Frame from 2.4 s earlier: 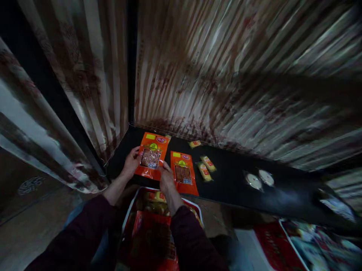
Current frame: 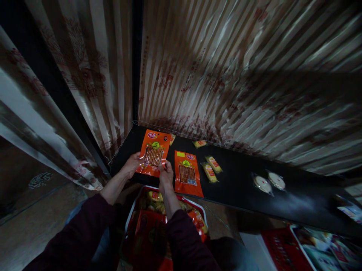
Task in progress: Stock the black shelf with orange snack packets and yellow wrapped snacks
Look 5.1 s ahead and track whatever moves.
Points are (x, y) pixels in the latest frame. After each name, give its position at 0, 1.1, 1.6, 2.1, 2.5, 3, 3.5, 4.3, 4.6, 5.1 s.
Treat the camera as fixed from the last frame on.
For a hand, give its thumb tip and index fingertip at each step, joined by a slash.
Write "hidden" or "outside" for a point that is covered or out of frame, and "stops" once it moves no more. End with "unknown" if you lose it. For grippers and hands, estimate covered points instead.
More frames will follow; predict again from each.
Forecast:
orange snack packet: (154, 154) (148, 139) (143, 134) stops
orange snack packet: (187, 173) (187, 173) (187, 173) (187, 173) (187, 173) (187, 173) (187, 173) (187, 173) (186, 173) (181, 184)
right hand: (160, 164)/(161, 160) (153, 148)/(153, 147) (149, 142)/(148, 141) (149, 142)/(149, 137) (147, 142)/(152, 134) (146, 143)/(148, 138) (146, 143)/(147, 137) (170, 162)/(169, 155) (189, 181)/(191, 173) (190, 194)/(192, 185)

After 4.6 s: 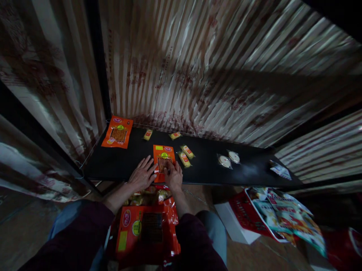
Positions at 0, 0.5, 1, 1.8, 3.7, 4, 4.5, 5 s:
orange snack packet: (164, 163) (159, 173) (160, 180) (159, 184) (149, 186) (148, 187) (145, 184) (147, 179)
left hand: (155, 175)/(158, 165) (152, 194)/(155, 178) (152, 197)/(155, 184) (151, 199)/(156, 189) (145, 193)/(149, 189) (141, 191)/(148, 188) (139, 188)/(147, 186) (140, 183)/(142, 178)
right hand: (167, 169)/(168, 162) (168, 180)/(170, 172) (168, 189)/(169, 184) unknown

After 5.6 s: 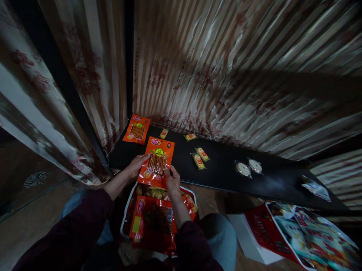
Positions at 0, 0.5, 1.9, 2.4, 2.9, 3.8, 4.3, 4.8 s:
orange snack packet: (157, 163) (149, 154) (141, 138) (140, 132) (138, 129) stops
left hand: (153, 155)/(154, 157) (145, 147)/(145, 150) (135, 142)/(134, 137) (133, 139)/(132, 136) (131, 140)/(132, 135) (131, 138)/(131, 133) (131, 139)/(132, 133) (134, 142)/(137, 137)
right hand: (165, 167)/(163, 166) (158, 158)/(156, 156) (150, 142)/(148, 141) (148, 136)/(147, 135) (146, 133)/(144, 132) (146, 133)/(145, 132) (145, 133)/(147, 129) (144, 133)/(145, 128)

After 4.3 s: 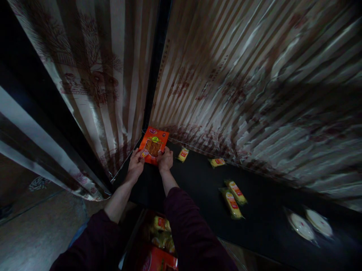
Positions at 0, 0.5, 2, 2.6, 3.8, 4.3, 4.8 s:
orange snack packet: (159, 260) (159, 260) (159, 260) (157, 256) (176, 233) (179, 214) (176, 216)
left hand: (142, 158)/(145, 150) (146, 162)/(150, 156) (169, 209)/(178, 203) outside (165, 260)/(158, 246) outside outside/(194, 265)
right hand: (161, 152)/(163, 147) (159, 153)/(161, 145) (174, 207)/(170, 196) outside outside outside outside

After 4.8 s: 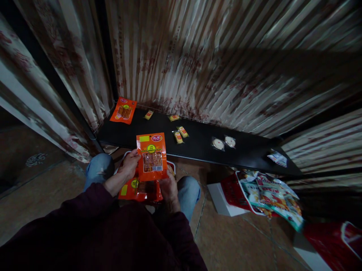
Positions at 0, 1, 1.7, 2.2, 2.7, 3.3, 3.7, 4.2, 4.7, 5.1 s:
orange snack packet: (152, 157) (153, 145) (146, 150) (149, 157) (153, 154) (150, 145) (148, 143) (139, 130) (115, 114) (119, 109)
left hand: (144, 156)/(144, 150) (157, 156)/(155, 148) (143, 144)/(149, 148) (145, 150)/(151, 153) (144, 152)/(151, 151) (142, 153)/(146, 146) (142, 149)/(146, 143) (136, 133)/(139, 132) (117, 120)/(121, 116) (123, 120)/(122, 112)
right hand: (166, 170)/(163, 165) (156, 168)/(156, 159) (152, 168)/(152, 158) (163, 161)/(159, 160) unknown

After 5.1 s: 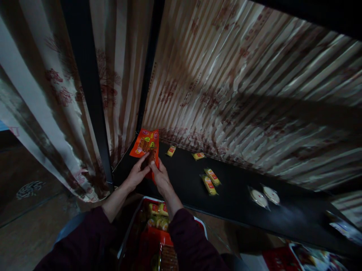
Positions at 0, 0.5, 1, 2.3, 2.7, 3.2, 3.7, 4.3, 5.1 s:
orange snack packet: (154, 156) (153, 157) (154, 157) (151, 150) (152, 148) (147, 145) stops
left hand: (153, 166)/(151, 154) (147, 164)/(144, 156) (148, 160)/(146, 153) (144, 153)/(146, 151) (141, 156)/(140, 150) (137, 155)/(135, 146) (138, 156)/(136, 149) (138, 157)/(137, 151) (139, 159)/(141, 150)
right hand: (151, 162)/(152, 154) (158, 160)/(155, 159) (157, 160)/(155, 158) (156, 159)/(157, 156) (158, 156)/(158, 153) (153, 152)/(152, 150) unknown

